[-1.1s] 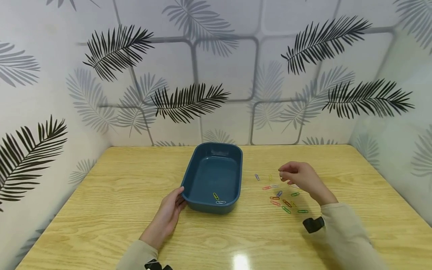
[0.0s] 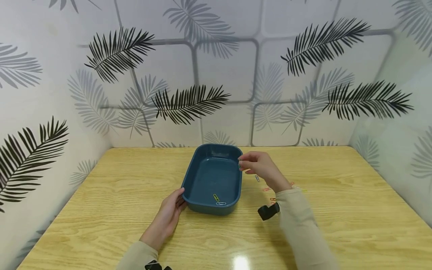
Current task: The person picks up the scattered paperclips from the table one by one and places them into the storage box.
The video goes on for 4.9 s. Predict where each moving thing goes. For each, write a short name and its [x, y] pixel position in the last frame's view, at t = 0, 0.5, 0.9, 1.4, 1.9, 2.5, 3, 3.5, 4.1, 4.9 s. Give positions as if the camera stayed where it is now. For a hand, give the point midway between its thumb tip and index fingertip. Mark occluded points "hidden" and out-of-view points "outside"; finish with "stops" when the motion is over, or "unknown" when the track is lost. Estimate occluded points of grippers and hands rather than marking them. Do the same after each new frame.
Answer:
green paperclip: [240, 167] [236, 169] [234, 172] [234, 173] [234, 174] [224, 193] stops
right hand: [239, 160] [235, 162] [233, 165] [234, 165] [235, 166] [250, 169] [272, 176] [285, 177] [285, 175] [290, 184]

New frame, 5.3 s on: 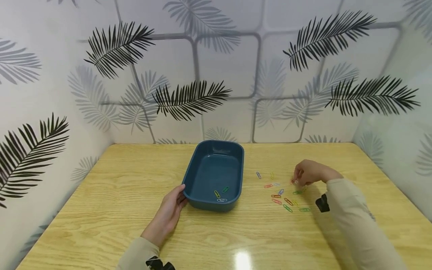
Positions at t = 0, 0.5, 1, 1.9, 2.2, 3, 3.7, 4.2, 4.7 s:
white paperclip: [296, 183] [289, 177] [275, 178] [267, 173] [259, 171] [231, 171] [227, 174] [227, 174] [225, 181]
right hand: [291, 180] [283, 175] [270, 174] [263, 168] [255, 166] [230, 166] [227, 168] stops

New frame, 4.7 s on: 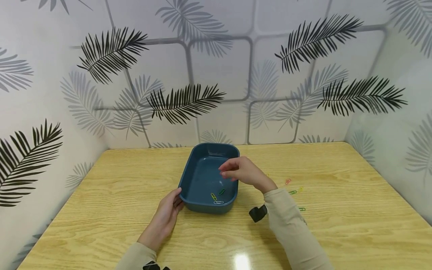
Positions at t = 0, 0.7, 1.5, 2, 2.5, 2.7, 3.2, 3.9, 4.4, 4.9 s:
white paperclip: [221, 183] [223, 199] stops
green paperclip: [293, 192] [293, 192] [293, 192] [293, 192] [293, 192] [293, 192] [291, 192] [289, 189] [275, 182] [259, 178]
right hand: [222, 170] [226, 170] [250, 174] [273, 180] [283, 183] [285, 186] [287, 188] [285, 185] [270, 179] [257, 175]

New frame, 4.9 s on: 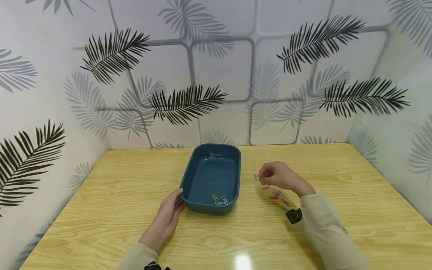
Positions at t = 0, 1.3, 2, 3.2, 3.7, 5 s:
green paperclip: [261, 179] [230, 172] [226, 173] [212, 202] stops
right hand: [258, 176] [231, 169] [226, 170] [228, 171] [236, 176] [277, 195]

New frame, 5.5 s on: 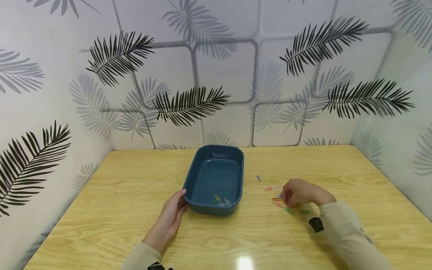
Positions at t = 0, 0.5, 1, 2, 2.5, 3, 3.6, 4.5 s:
red paperclip: [286, 203] [285, 199] [280, 192] [240, 179] [230, 183] [228, 183] [232, 200] [232, 200]
right hand: [282, 198] [282, 195] [276, 187] [238, 171] [229, 175] [228, 175] [226, 176] [239, 179]

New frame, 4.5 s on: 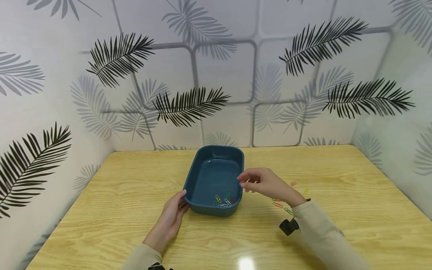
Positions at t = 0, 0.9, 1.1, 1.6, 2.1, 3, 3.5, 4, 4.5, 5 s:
yellow paperclip: hidden [296, 206] [296, 206] [296, 206] [296, 205] [297, 205] [295, 202] [275, 190] [258, 181] [243, 176]
right hand: [239, 179] [278, 188] [286, 192] [290, 196] [292, 197] [295, 198] [292, 193] [271, 186] [256, 177] [243, 172]

